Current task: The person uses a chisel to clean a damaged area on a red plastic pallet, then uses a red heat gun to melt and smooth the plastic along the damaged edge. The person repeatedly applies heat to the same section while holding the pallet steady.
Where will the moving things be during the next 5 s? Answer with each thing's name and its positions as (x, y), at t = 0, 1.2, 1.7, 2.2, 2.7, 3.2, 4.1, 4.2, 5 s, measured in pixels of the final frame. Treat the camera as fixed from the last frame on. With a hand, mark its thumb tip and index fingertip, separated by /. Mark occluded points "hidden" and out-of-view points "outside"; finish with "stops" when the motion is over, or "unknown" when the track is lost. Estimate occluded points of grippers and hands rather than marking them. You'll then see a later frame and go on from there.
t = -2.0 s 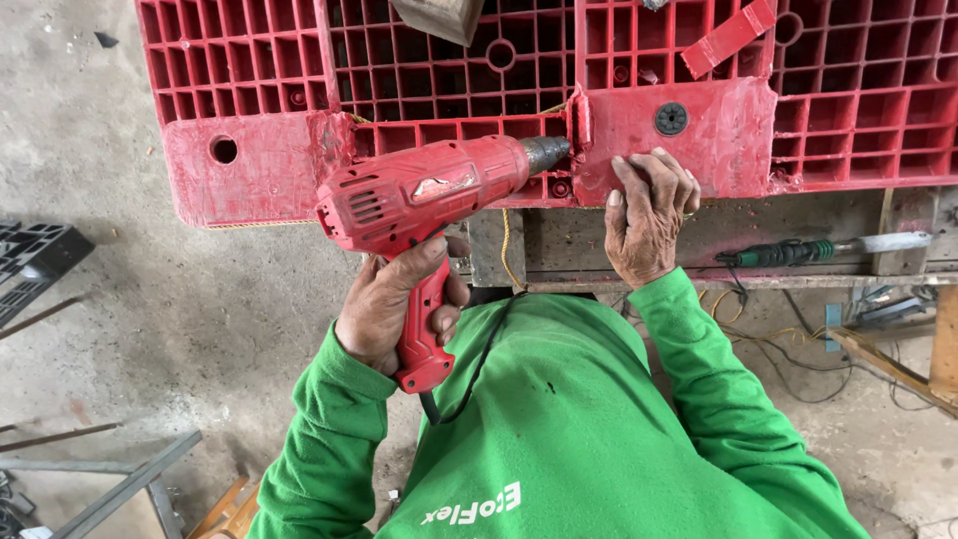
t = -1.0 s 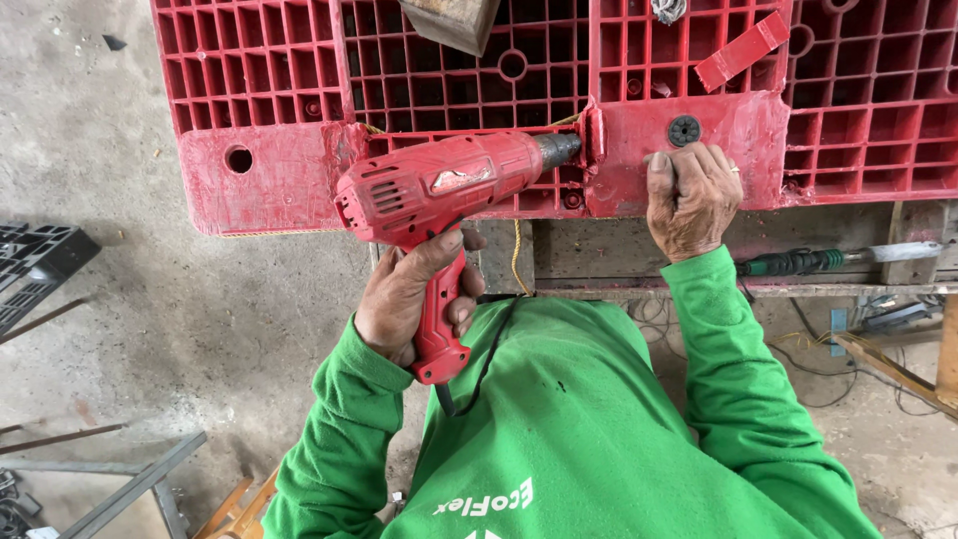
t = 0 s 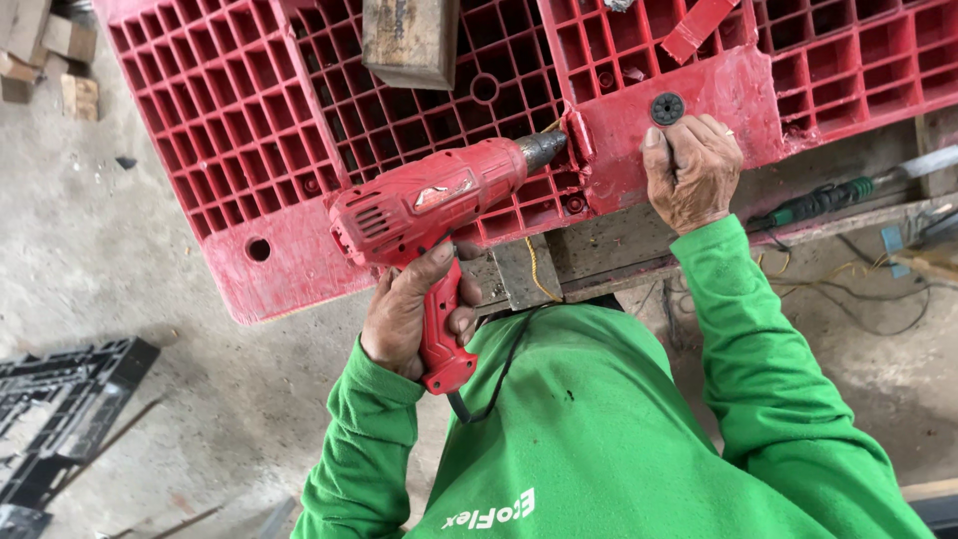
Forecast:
red heat gun: (431, 213) (434, 220) (436, 220) (438, 223) (433, 233) (432, 232) (473, 235) (474, 231) (474, 221)
left hand: (440, 250)/(464, 252) (445, 264)/(469, 263) (448, 266)/(470, 264) (452, 267)/(472, 264) (448, 279)/(468, 275) (443, 280)/(462, 277) (488, 273)/(509, 269) (490, 269)/(508, 265) (490, 260)/(511, 260)
right hand: (653, 129)/(668, 150) (654, 85)/(673, 121) (655, 86)/(675, 122) (657, 86)/(677, 124) (649, 85)/(670, 122) (662, 111)/(676, 144) (675, 161)/(685, 179) (674, 162)/(686, 181) (683, 162)/(693, 185)

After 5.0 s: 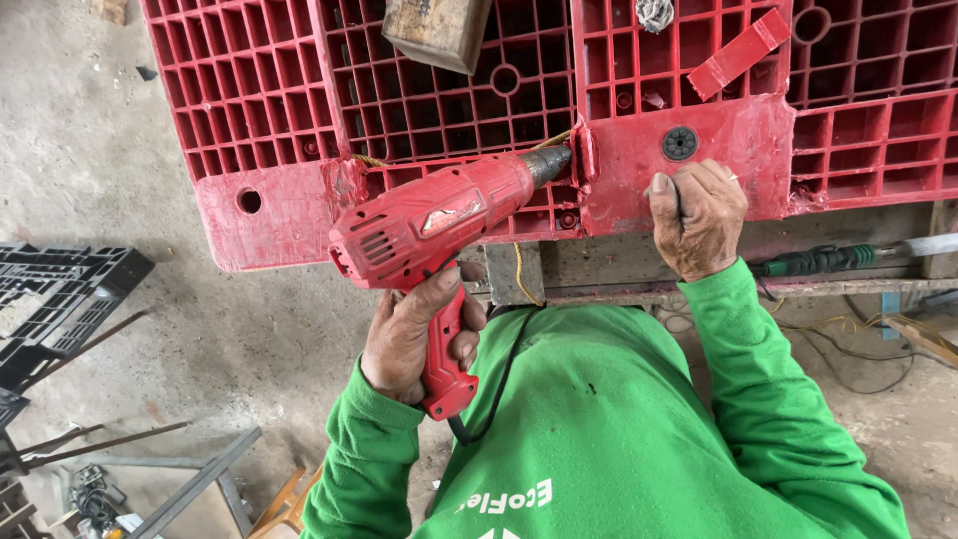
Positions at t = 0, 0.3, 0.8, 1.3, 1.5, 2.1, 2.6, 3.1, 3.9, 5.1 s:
red heat gun: (434, 232) (442, 234) (440, 241) (438, 249) (439, 250) (437, 250) (437, 250) (438, 254) stops
right hand: (659, 174)/(669, 198) (650, 176)/(667, 197) (617, 203)/(634, 208) (616, 195)/(630, 200) (614, 194)/(630, 198) (615, 194)/(631, 199) (616, 194)/(632, 200) (615, 196)/(631, 200) (610, 193)/(626, 198) (631, 273)/(631, 288)

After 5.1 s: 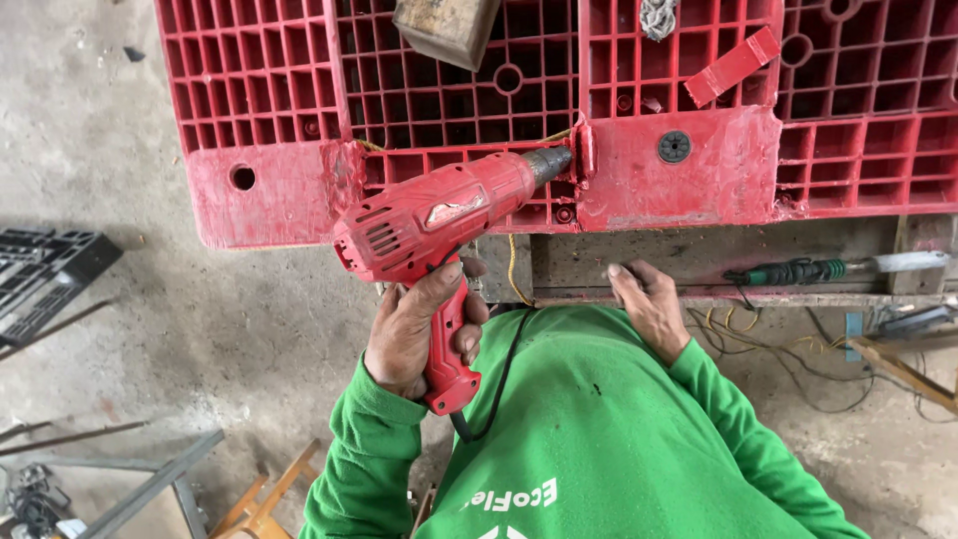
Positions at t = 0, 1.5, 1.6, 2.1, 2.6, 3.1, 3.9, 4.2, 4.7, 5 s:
red heat gun: (437, 226) (390, 202) (391, 202) (424, 195) (445, 192) (446, 201) stops
left hand: (450, 267)/(471, 265) (390, 252)/(421, 252) (396, 254)/(422, 251) (433, 249)/(449, 246) (470, 252)/(482, 232) (476, 260)/(488, 244) (477, 261)/(488, 249) stops
right hand: (615, 271)/(613, 286) (580, 265)/(585, 261) (578, 264)/(583, 259) (571, 274)/(573, 268) (570, 277)/(568, 272) (570, 275)/(569, 270) stops

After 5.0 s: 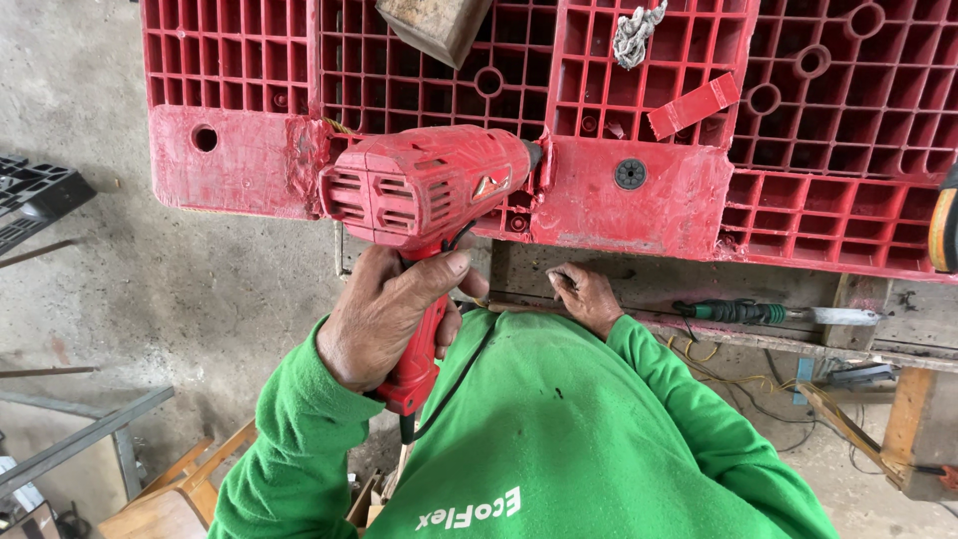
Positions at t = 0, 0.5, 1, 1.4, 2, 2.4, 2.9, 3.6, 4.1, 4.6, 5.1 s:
red heat gun: (431, 195) (445, 215) (455, 225) (507, 242) (654, 287) (632, 282) (610, 308) (602, 318) (606, 316) (613, 313) (635, 309)
left hand: (456, 260)/(472, 250) (480, 278)/(488, 267) (495, 294)/(498, 275) (541, 310)/(534, 300) (580, 383)/(589, 282) (447, 187)/(451, 161) (416, 124)/(410, 102) (397, 127)/(404, 98) stops
right hand: (552, 278)/(551, 274) (552, 276)/(551, 273) (554, 273)/(551, 269) (565, 278)/(559, 275) (619, 361)/(617, 302) (593, 349)/(591, 326) (564, 365)/(570, 351) (557, 374)/(571, 352) (565, 370)/(579, 345) (575, 366)/(590, 335) (605, 364)/(613, 334)

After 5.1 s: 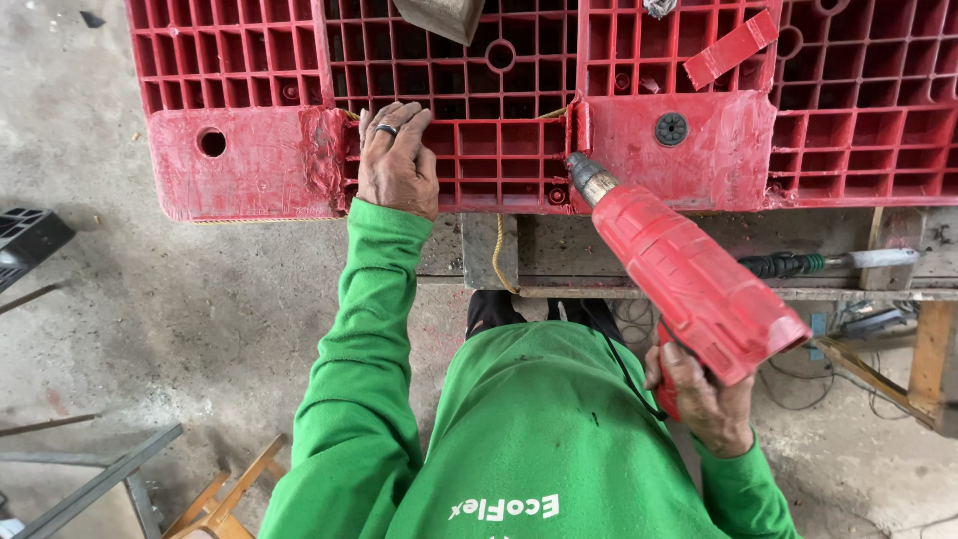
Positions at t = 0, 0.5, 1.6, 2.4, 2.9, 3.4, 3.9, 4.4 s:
red heat gun: (692, 284) (749, 228) (760, 183) (755, 174) (763, 181) (761, 188) stops
left hand: (416, 145)/(424, 111) (408, 152)/(417, 121) (408, 166)/(414, 142) (406, 165)/(410, 142) (407, 164)/(413, 137) (519, 257)/(514, 235) (518, 221)/(532, 226) (514, 214)/(528, 228)
right hand: (671, 344)/(672, 313) (756, 293)/(719, 279) (787, 242)/(739, 225) (785, 233)/(735, 213) (790, 240)/(740, 222) (792, 247)/(742, 226) (787, 253)/(741, 230) (786, 255)/(740, 231)

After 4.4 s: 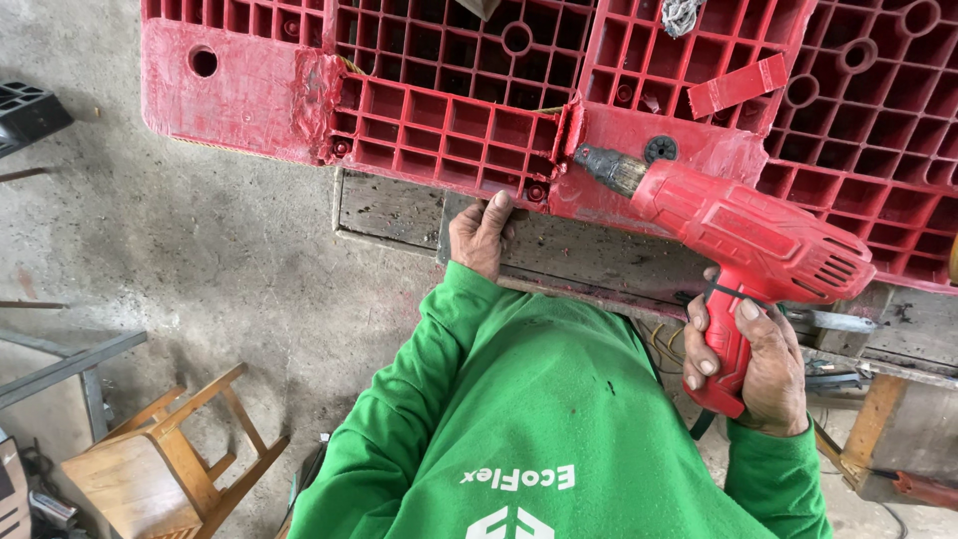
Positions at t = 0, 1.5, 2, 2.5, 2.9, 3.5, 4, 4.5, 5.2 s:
left hand: (502, 195)/(513, 213) (489, 202)/(484, 204) (480, 171)/(464, 127) stops

